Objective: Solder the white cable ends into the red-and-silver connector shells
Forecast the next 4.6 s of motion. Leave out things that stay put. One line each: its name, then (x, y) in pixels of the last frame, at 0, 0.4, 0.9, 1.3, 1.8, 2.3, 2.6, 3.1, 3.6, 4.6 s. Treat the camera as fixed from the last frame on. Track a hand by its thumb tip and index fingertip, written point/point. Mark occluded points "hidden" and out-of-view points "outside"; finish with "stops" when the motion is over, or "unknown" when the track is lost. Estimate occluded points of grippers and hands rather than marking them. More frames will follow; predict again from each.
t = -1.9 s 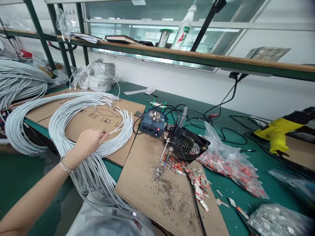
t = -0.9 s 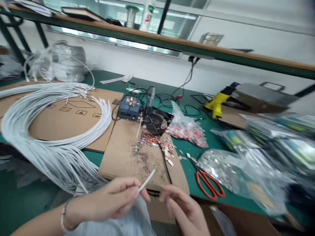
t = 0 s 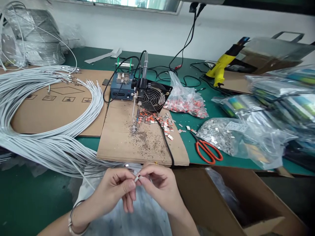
white cable: (135, 180) (138, 181) (136, 174) (139, 173) (138, 173) (138, 173) (139, 172) (131, 165) (136, 170) (139, 174)
orange-handled scissors: (206, 148) (206, 148) (206, 148) (206, 148) (206, 148) (206, 148) (206, 148) (207, 145) (193, 160) (162, 194)
left hand: (139, 180)/(134, 194) (142, 182)/(137, 195) (134, 174)/(136, 177) (140, 178)/(142, 181) (138, 175)/(137, 183) (141, 175)/(138, 181) (139, 175)/(139, 182) (132, 166)/(134, 168) (139, 168)/(142, 171) (141, 173)/(147, 178)
right hand: (138, 177)/(137, 178) (139, 178)/(139, 179) (140, 173)/(140, 174) (143, 166)/(147, 175) (142, 171)/(142, 173) (141, 172)/(141, 173) (141, 170)/(144, 178) (206, 151)/(206, 146) unknown

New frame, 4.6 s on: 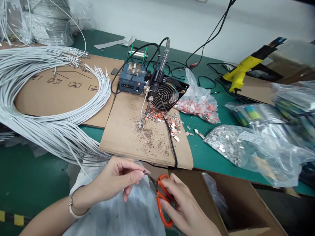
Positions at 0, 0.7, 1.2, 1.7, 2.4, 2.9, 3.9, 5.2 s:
white cable: (143, 172) (134, 167) (130, 166) (114, 135) (126, 130) (128, 128) (130, 129) (127, 128)
orange-handled scissors: (161, 193) (240, 175) (205, 152) (216, 157) stops
red-and-silver connector shell: hidden hidden hidden (179, 136) (148, 122) (147, 119) (146, 127) (147, 121)
left hand: (145, 172)/(150, 177) (138, 164)/(142, 169) (132, 166)/(133, 172) (132, 129)/(129, 131) (141, 123)/(143, 126) (143, 121)/(143, 126) (144, 124)/(142, 129) (144, 122)/(142, 124)
right hand: (161, 195)/(156, 187) (223, 166)/(228, 174) (194, 141)/(192, 142) (180, 136)/(177, 136) (147, 121)/(146, 122) (147, 119)/(147, 120) (148, 129)/(147, 130) (147, 121)/(147, 121)

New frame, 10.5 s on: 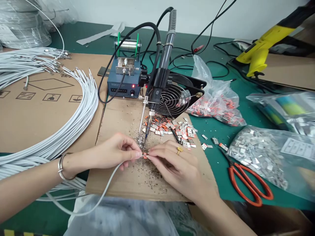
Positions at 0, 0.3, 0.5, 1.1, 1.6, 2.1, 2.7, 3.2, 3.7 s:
red-and-silver connector shell: (146, 155) (145, 156) (145, 157) (148, 151) (147, 144) stops
left hand: (145, 156)/(140, 160) (144, 157)/(140, 162) (145, 158)/(140, 162) (144, 153)/(140, 158) (144, 146)/(139, 151) (144, 146)/(140, 150) stops
right hand: (153, 155)/(147, 159) (151, 158)/(145, 160) (150, 157)/(145, 160) (146, 153)/(148, 152) (146, 145)/(147, 143) stops

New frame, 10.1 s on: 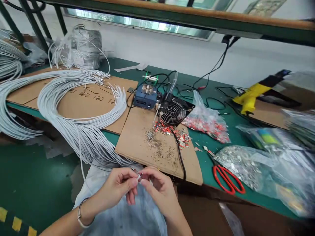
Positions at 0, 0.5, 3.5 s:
white cable: (138, 178) (144, 186) (128, 196)
left hand: (139, 178)/(139, 184) (144, 190)/(142, 196) (137, 182)/(139, 188)
right hand: (141, 178)/(138, 175) (152, 177)/(154, 187) (137, 180)/(140, 188)

